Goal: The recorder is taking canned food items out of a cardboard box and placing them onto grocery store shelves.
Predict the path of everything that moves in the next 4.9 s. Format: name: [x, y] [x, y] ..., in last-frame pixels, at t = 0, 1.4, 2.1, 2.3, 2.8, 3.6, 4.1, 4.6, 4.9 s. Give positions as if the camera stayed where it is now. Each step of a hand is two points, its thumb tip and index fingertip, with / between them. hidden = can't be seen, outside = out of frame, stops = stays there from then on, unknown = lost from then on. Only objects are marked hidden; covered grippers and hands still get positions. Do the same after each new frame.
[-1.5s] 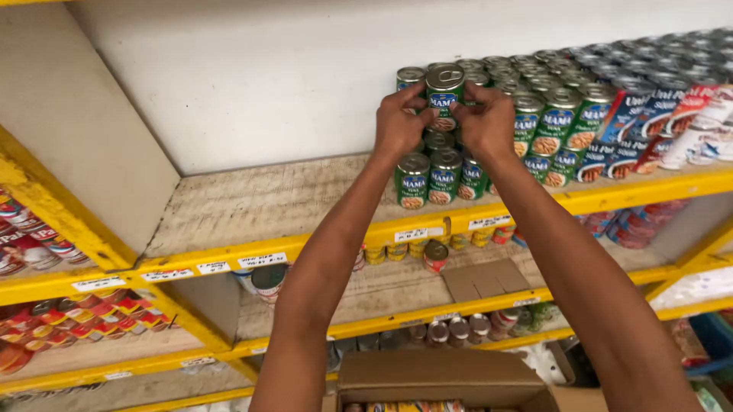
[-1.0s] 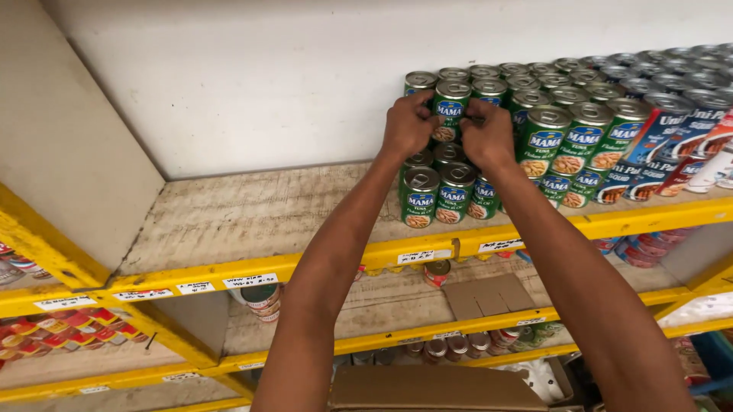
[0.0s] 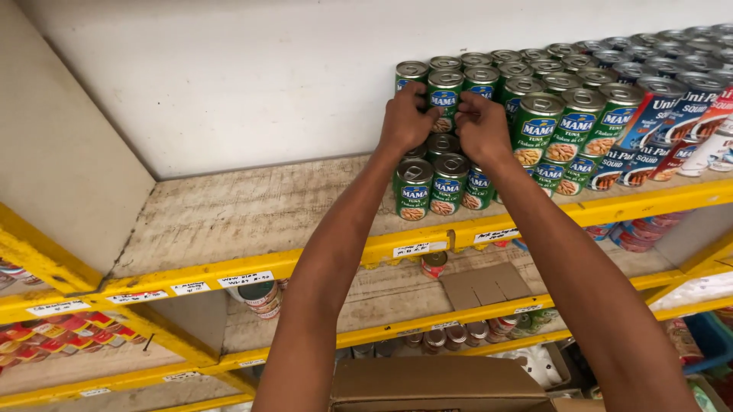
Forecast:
left hand: [440, 108]/[423, 88] [439, 117]/[421, 91] [509, 372]/[505, 347] outside outside outside outside outside outside/[469, 380]
right hand: [459, 115]/[460, 94] [467, 120]/[463, 106] [544, 383]/[539, 361] outside outside outside outside outside outside/[502, 393]

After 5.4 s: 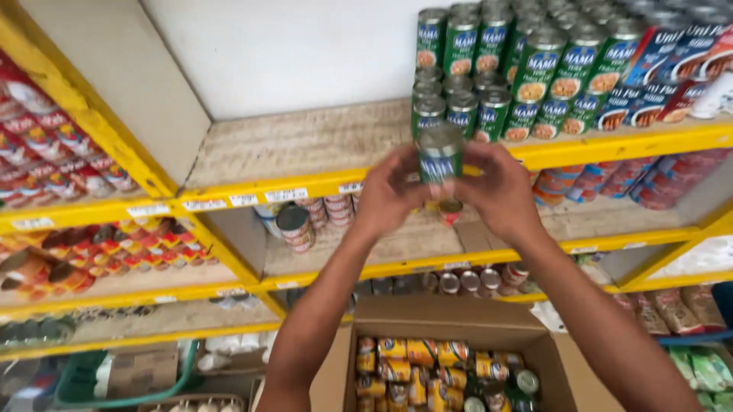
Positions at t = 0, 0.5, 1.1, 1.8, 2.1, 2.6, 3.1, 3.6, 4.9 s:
green Mama tuna can: [440, 158] [411, 52] [419, 60] [424, 57] stops
left hand: [437, 191]/[429, 149] [416, 76]/[401, 43] [417, 82]/[407, 57] [419, 80]/[410, 63] [412, 89]/[399, 73] [435, 268]/[433, 264] outside outside/[497, 409] outside/[497, 399]
right hand: [451, 185]/[464, 154] [428, 78]/[430, 54] [437, 87]/[435, 65] [445, 83]/[448, 64] [458, 90]/[458, 81] [498, 287]/[496, 265] [525, 409]/[528, 407] outside outside/[511, 394]

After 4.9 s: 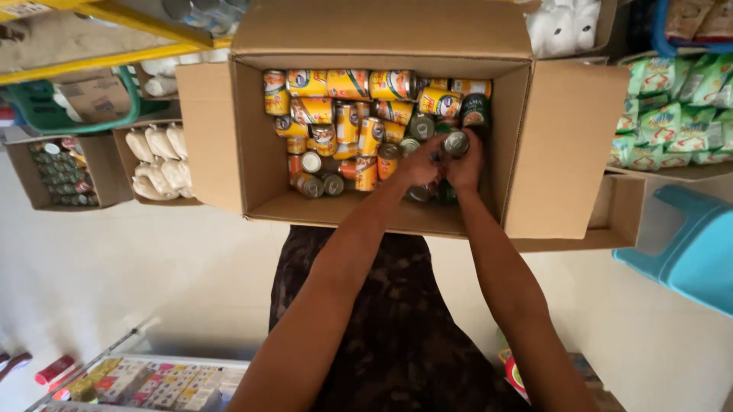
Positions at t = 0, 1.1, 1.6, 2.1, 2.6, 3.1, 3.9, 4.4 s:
green Mama tuna can: [456, 145] [304, 131] hidden hidden hidden hidden hidden hidden
left hand: [439, 171]/[444, 136] [361, 124]/[362, 72] unknown
right hand: [443, 151]/[464, 129] [400, 90]/[422, 55] unknown

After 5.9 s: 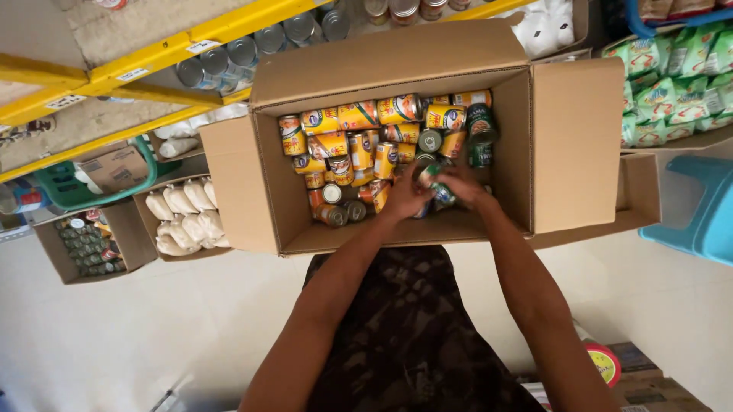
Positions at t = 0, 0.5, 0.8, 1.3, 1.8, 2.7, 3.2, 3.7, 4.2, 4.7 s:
green Mama tuna can: [433, 180] [422, 190] [421, 193] [392, 149] hidden hidden hidden hidden hidden hidden
left hand: [431, 194]/[414, 162] [412, 192]/[407, 185] [410, 192]/[417, 182] [393, 164]/[397, 137] unknown
right hand: [433, 177]/[435, 167] [428, 182]/[429, 168] [417, 193]/[415, 174] [408, 149]/[412, 123] unknown

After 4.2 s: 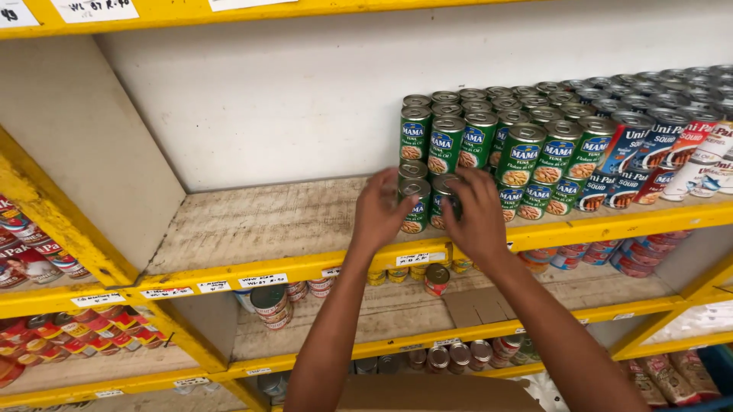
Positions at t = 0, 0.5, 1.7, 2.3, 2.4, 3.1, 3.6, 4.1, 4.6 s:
green Mama tuna can: hidden hidden outside outside outside outside outside outside [479, 410]
left hand: [416, 198]/[397, 171] [418, 217]/[403, 198] outside outside outside outside outside outside outside/[459, 389]
right hand: [445, 201]/[450, 180] [448, 230]/[446, 216] outside outside outside outside outside outside outside/[485, 397]

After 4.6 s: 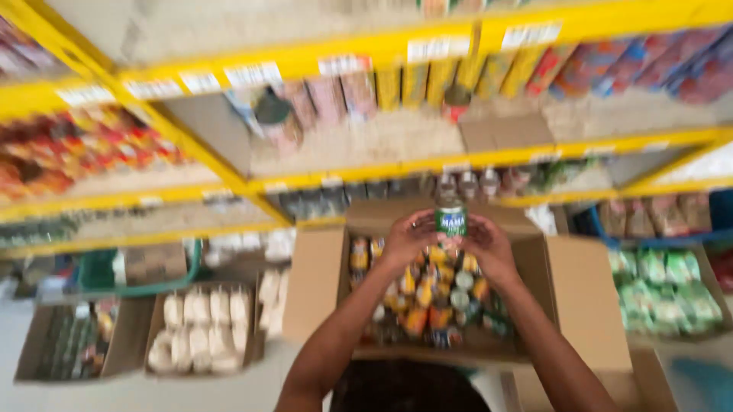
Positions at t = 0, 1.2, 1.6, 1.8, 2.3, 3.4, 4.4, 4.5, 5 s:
green Mama tuna can: [451, 224] outside outside outside outside hidden hidden hidden hidden
red and blue can: [444, 338] [444, 338] [444, 338] [444, 338] [444, 338] [444, 338] [457, 324] stops
left hand: [440, 234]/[439, 211] outside outside outside outside [392, 26]/[385, 9] [482, 327]/[471, 324] [480, 332]/[473, 325] [475, 324]/[466, 321]
right hand: [458, 240]/[463, 218] outside outside outside outside [519, 129]/[517, 109] [502, 310]/[502, 302] [499, 314]/[499, 305] [484, 322]/[487, 309]

